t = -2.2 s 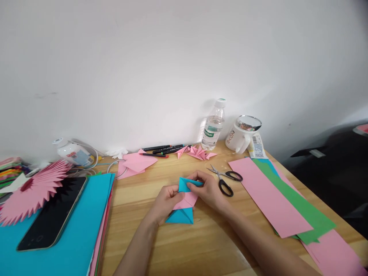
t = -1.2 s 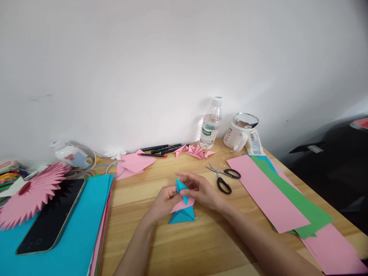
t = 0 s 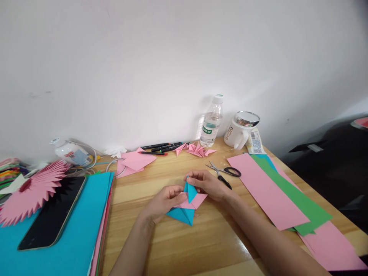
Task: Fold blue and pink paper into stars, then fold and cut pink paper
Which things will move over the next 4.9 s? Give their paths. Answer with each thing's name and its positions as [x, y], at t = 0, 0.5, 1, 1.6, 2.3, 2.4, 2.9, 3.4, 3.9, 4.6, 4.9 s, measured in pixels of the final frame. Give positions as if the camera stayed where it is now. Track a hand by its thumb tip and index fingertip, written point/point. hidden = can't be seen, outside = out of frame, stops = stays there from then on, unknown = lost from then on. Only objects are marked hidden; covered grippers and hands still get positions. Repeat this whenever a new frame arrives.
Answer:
blue and pink origami star: [187, 202] [183, 177] [171, 180] [171, 181] [173, 181] [174, 181] [175, 181] [175, 186] [175, 184] [177, 187] [174, 185]
left hand: [189, 196]/[193, 199] [165, 172]/[175, 172] [176, 179]/[173, 178] [177, 182]/[167, 187] [179, 184]/[177, 182] [180, 184]/[177, 185] [181, 184]/[177, 186] [180, 185]/[176, 184] [180, 185]/[176, 184] [184, 183]/[179, 186] [180, 182]/[175, 185]
right hand: [187, 180]/[187, 183] [193, 166]/[193, 172] [185, 185]/[182, 180] [185, 185]/[187, 185] [186, 179]/[188, 181] [186, 179]/[188, 181] [186, 176]/[189, 181] [184, 182]/[188, 184] [188, 181]/[192, 182] [190, 172]/[193, 182] [186, 176]/[188, 185]

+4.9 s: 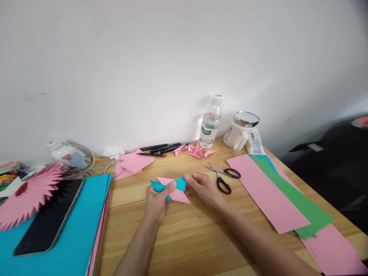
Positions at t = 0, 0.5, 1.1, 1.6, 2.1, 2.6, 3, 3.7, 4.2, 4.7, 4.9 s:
left hand: [179, 185]/[174, 187] [178, 185]/[173, 187] [182, 190]/[176, 182] [182, 188]/[176, 182] [178, 181]/[177, 182] [177, 180]/[177, 183] [175, 178]/[176, 182] [178, 181]/[175, 183] [181, 184]/[178, 185] stops
right hand: [184, 178]/[186, 188] [179, 188]/[188, 194] [183, 185]/[179, 177] [179, 189]/[181, 187] [182, 185]/[186, 186] [182, 183]/[186, 186] [181, 183]/[185, 181] [187, 178]/[190, 183] [185, 180]/[187, 180] [188, 176]/[185, 179] [190, 175]/[184, 175]

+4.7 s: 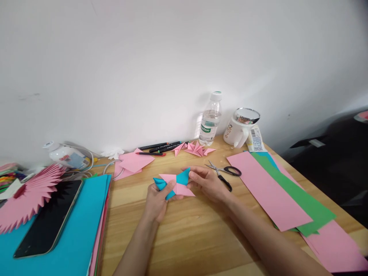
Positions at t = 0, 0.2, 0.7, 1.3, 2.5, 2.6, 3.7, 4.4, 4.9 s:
blue and pink origami star: [175, 183] [176, 184] [179, 185] [179, 184] [173, 176] [172, 176] [174, 182] stops
left hand: [179, 184]/[178, 184] [180, 185]/[177, 185] [183, 186]/[181, 188] [183, 185]/[181, 183] [176, 180]/[178, 175] [177, 181]/[178, 179] [180, 181]/[179, 203] [177, 179]/[181, 196] [179, 180]/[182, 197]
right hand: [188, 175]/[184, 178] [189, 174]/[184, 174] [191, 171]/[194, 183] [183, 179]/[184, 174] [182, 185]/[183, 186] [182, 185]/[184, 185] [186, 183]/[187, 180] [183, 191]/[183, 181] [182, 186]/[183, 180]

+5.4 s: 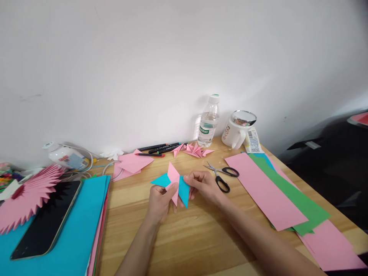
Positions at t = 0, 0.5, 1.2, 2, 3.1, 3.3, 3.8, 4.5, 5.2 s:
left hand: [181, 183]/[180, 195] [177, 185]/[174, 202] [182, 188]/[182, 192] [184, 186]/[184, 194] [183, 186]/[182, 195] [183, 187]/[184, 196] [184, 187]/[185, 195] [181, 188]/[180, 197] [184, 190]/[182, 199]
right hand: [184, 177]/[188, 188] [185, 190]/[181, 189] [184, 185]/[186, 187] [186, 181]/[182, 180] [187, 184]/[179, 179] [188, 185]/[180, 180] [189, 185]/[182, 183] [190, 191]/[188, 191] [190, 192]/[195, 189]

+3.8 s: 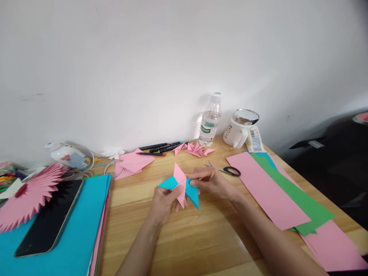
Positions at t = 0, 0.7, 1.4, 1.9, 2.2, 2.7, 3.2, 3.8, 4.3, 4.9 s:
blue and pink origami star: [180, 184] [176, 185] [179, 186] [177, 183] [177, 182] [174, 183] [172, 184] [176, 180] [172, 185] [176, 179]
left hand: [185, 186]/[186, 194] [182, 187]/[181, 196] [186, 189]/[183, 198] [184, 188]/[185, 183] [185, 187]/[185, 187] [180, 183]/[183, 184] [176, 181]/[176, 193] [169, 177]/[184, 192] [175, 180]/[174, 199] [173, 179]/[180, 193]
right hand: [190, 184]/[183, 182] [192, 191]/[189, 191] [191, 191]/[196, 188] [186, 181]/[190, 179] [187, 179]/[191, 178] [185, 181]/[185, 174] [188, 181]/[191, 189] [182, 183]/[186, 179] [184, 184]/[183, 181] [182, 184]/[182, 185]

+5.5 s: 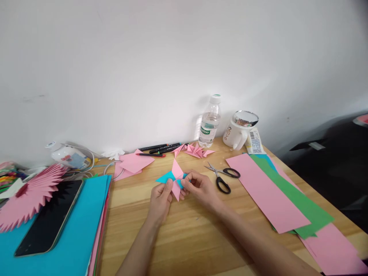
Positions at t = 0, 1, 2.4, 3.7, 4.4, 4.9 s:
blue and pink origami star: [177, 179] [178, 180] [177, 186] [178, 186] [180, 184] [178, 187]
left hand: [174, 180]/[181, 194] [176, 184]/[180, 196] [175, 180]/[175, 183] [172, 187]/[176, 180] [175, 188]/[178, 179] [175, 183]/[165, 173]
right hand: [181, 181]/[186, 188] [183, 178]/[189, 185] [183, 184]/[183, 183] [179, 190]/[178, 191] [179, 187]/[182, 191] [181, 184]/[185, 178]

